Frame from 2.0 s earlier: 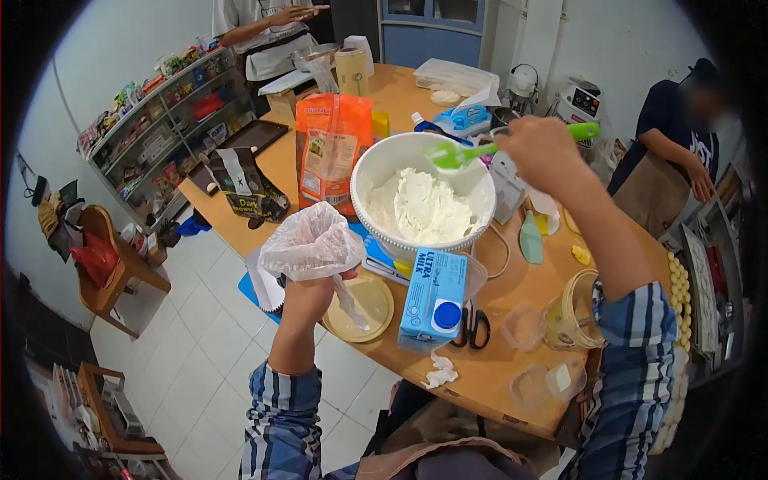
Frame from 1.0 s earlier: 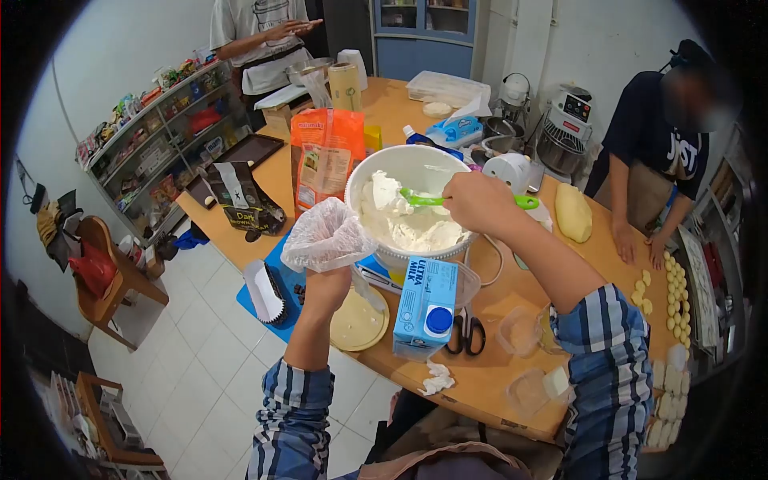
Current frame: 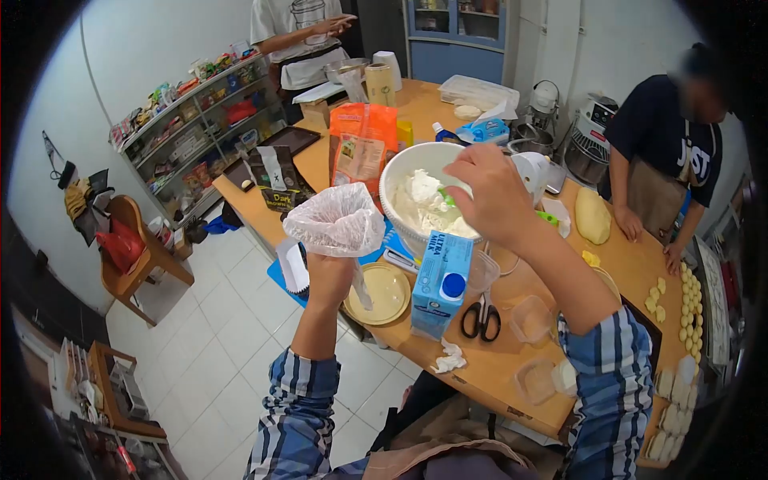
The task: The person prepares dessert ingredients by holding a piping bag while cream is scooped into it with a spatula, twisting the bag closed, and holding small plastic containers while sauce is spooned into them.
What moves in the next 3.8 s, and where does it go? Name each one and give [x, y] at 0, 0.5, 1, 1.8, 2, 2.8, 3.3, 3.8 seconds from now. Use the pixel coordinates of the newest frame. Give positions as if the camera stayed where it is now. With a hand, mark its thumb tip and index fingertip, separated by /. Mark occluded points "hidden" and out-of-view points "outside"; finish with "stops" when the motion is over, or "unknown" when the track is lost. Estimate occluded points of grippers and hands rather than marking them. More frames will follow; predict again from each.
clear plastic piping bag: [336, 223] [323, 264] [327, 284] [344, 320] [345, 328] [365, 332] [350, 331] [338, 336]
left hand: [351, 226]/[347, 210] [328, 260]/[343, 226] [324, 273]/[343, 253] [322, 335]/[360, 278] [323, 350]/[367, 280] [391, 329]/[401, 295] [349, 311]/[351, 289] [323, 320]/[329, 291]
right hand: [455, 193]/[453, 180] [393, 275]/[395, 266] [392, 327]/[395, 316] [419, 355]/[416, 345] [420, 350]/[416, 340] [413, 353]/[412, 347] [415, 372]/[413, 364] [413, 392]/[409, 385]

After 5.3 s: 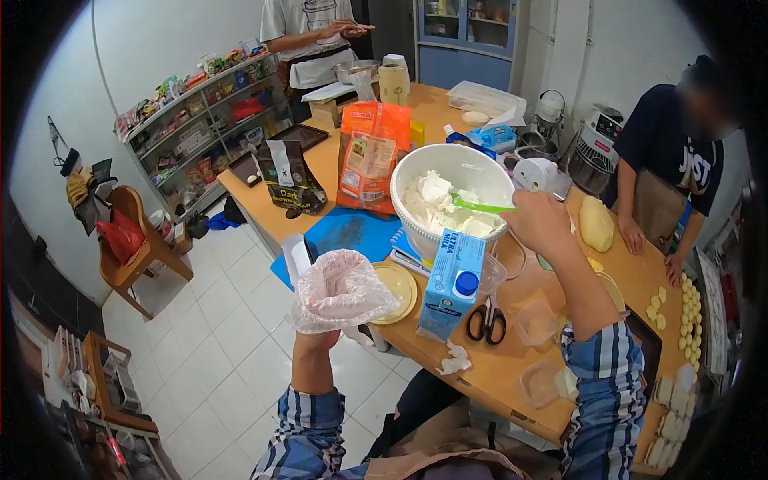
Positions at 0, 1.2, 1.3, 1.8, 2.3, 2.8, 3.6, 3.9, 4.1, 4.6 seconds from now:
clear plastic piping bag: [341, 293] [351, 260] [351, 260] [350, 256] [367, 239] [356, 249] [355, 245] [354, 256] [350, 270] [325, 302]
bright green spatula: [490, 209] [488, 210] [489, 210] [489, 206] [478, 214] [483, 219] [517, 198] [493, 203] [462, 243] [432, 296]
left hand: [318, 287]/[335, 262] [320, 260]/[347, 239] [320, 261]/[347, 240] [332, 248]/[352, 237] [347, 237]/[374, 219] [329, 248]/[355, 226] [342, 245]/[361, 222] [345, 257]/[368, 229] [340, 267]/[355, 226] [320, 306]/[327, 254]
right hand: [507, 218]/[522, 210] [505, 215]/[527, 214] [508, 217]/[529, 215] [506, 215]/[526, 209] [491, 217]/[510, 214] [498, 225]/[518, 231] [551, 222]/[584, 230] [545, 234]/[584, 236] [520, 266]/[565, 259] [493, 316]/[502, 305]

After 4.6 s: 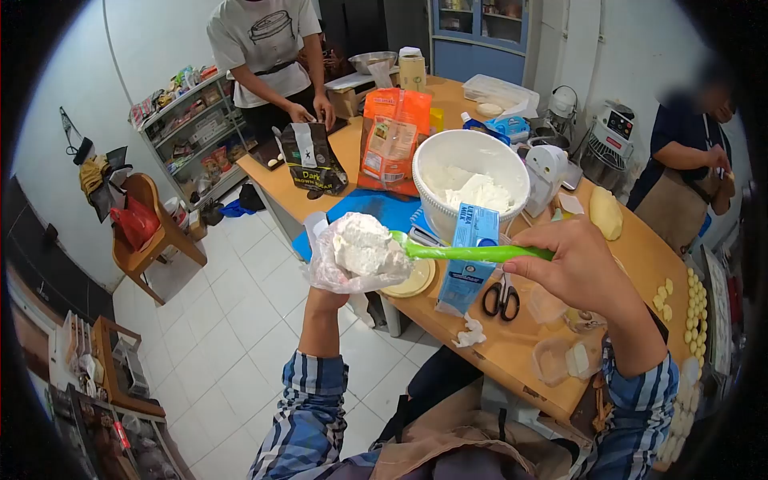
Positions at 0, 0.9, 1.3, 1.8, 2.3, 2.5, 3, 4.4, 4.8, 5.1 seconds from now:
clear plastic piping bag: [353, 264] [372, 311] [359, 300] [359, 312] [356, 311] [352, 311] [340, 310] [346, 298] [359, 267] [369, 239]
bright green spatula: [456, 253] [408, 296] [422, 320] [445, 359] [475, 363] [485, 350] [474, 294] [510, 184] [516, 172] [508, 182]
left hand: [349, 266]/[355, 220] [390, 346]/[384, 284] [383, 295]/[369, 284] [368, 308]/[367, 302] [364, 314]/[370, 304] [361, 317]/[364, 306] [326, 305]/[326, 286] [310, 297]/[317, 275] [321, 254]/[341, 236] [344, 209]/[370, 196]
right hand: [512, 268]/[519, 260] [471, 282]/[481, 282] [451, 336]/[476, 338] [480, 372]/[507, 371] [528, 361]/[556, 365] [565, 336]/[587, 346] [587, 321]/[606, 294] [605, 231]/[611, 209] [550, 186]/[564, 181] [533, 184]/[547, 178]

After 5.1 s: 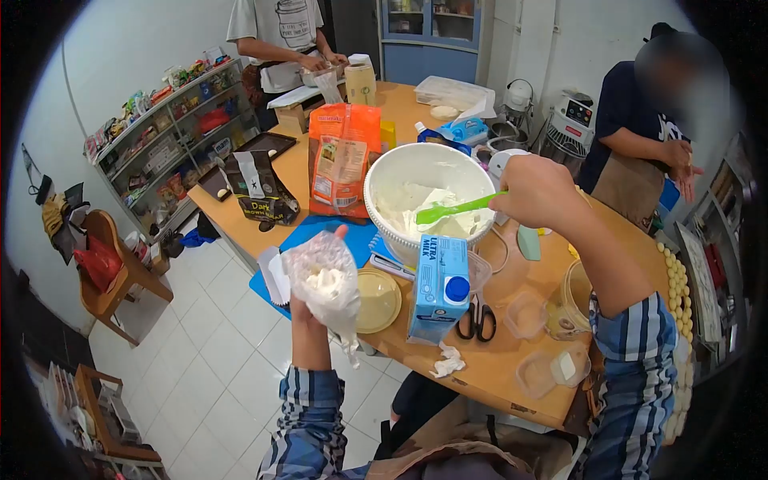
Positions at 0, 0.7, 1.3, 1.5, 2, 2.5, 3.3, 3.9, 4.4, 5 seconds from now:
clear plastic piping bag: [325, 283] [361, 269] [349, 274] [351, 280] [325, 314] [330, 328] [339, 345] [321, 317] [303, 327] [328, 350]
bright green spatula: [474, 204] [457, 222] [487, 190] [487, 190] [458, 271] [444, 302] [434, 350] [425, 338] [426, 337] [414, 368]
left hand: [293, 254]/[320, 235] [333, 246]/[359, 230] [322, 255]/[337, 246] [318, 263]/[330, 255] [273, 289]/[299, 256] [263, 296]/[305, 267] [263, 310]/[326, 294] [264, 319]/[283, 269] [241, 352]/[261, 289] [266, 331]/[291, 297]
right hand: [504, 205]/[518, 195] [483, 228]/[499, 239] [536, 218]/[540, 233] [546, 226]/[552, 240] [534, 296]/[539, 285] [524, 324]/[529, 298] [527, 360]/[532, 353] [527, 368]/[527, 356] [523, 365]/[523, 356] [517, 376]/[515, 368]

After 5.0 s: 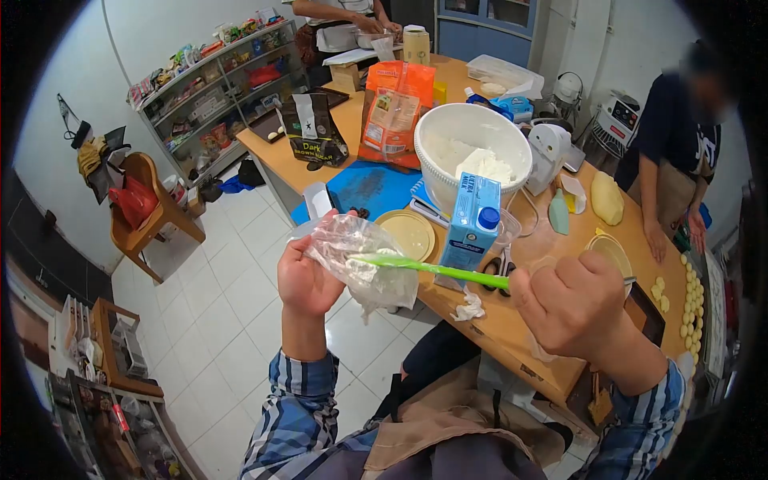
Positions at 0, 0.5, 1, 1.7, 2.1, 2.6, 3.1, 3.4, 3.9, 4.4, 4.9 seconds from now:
clear plastic piping bag: [362, 264] [351, 262] [366, 263] [365, 271] [333, 269] [329, 281] [363, 299] [420, 331] [455, 356] [438, 355] [390, 347]
bright green spatula: [444, 271] [434, 264] [433, 289] [474, 262] [538, 145] [513, 178] stops
left hand: [308, 237]/[338, 210] [329, 269]/[358, 227] [353, 264]/[387, 230] [301, 245]/[342, 219] [268, 253]/[298, 223] [270, 266]/[299, 239] [295, 279]/[332, 247] [355, 301]/[399, 272] [428, 327]/[443, 292] [386, 332]/[417, 295] [338, 327]/[360, 290]
right hand: [536, 287]/[535, 276] [496, 281]/[496, 270] [497, 302]/[497, 298] [578, 278]/[590, 271] [582, 186]/[591, 182] [621, 127]/[567, 128] [702, 275]/[674, 243] [614, 390]/[657, 340] [631, 462]/[654, 462] [628, 444]/[650, 441] [525, 364]/[536, 342]

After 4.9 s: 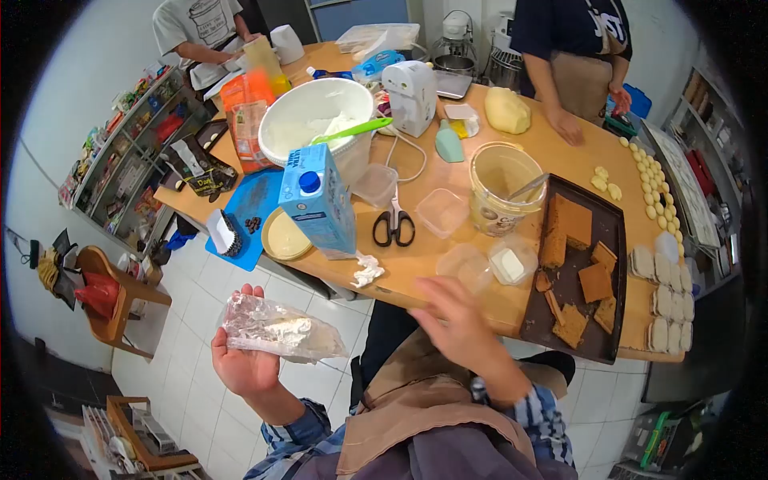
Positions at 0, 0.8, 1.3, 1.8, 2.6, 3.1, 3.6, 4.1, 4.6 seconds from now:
clear plastic piping bag: [280, 332] [284, 317] [304, 307] [299, 314] [320, 301] [318, 291] [317, 289] [348, 276] [366, 285]
left hand: [223, 327]/[236, 291] [229, 319]/[245, 282] [244, 305]/[263, 268] [245, 312]/[263, 274] [265, 294]/[294, 256] [251, 284]/[280, 244] [254, 281]/[283, 241] [279, 273]/[311, 235] [378, 329]/[378, 256]
right hand: [420, 312]/[421, 285] [389, 261]/[389, 241] [382, 326]/[382, 312] [375, 335]/[375, 337] [396, 299]/[393, 304] [413, 299]/[408, 300] [383, 318]/[380, 306] [422, 277]/[418, 271] [421, 282]/[416, 277]

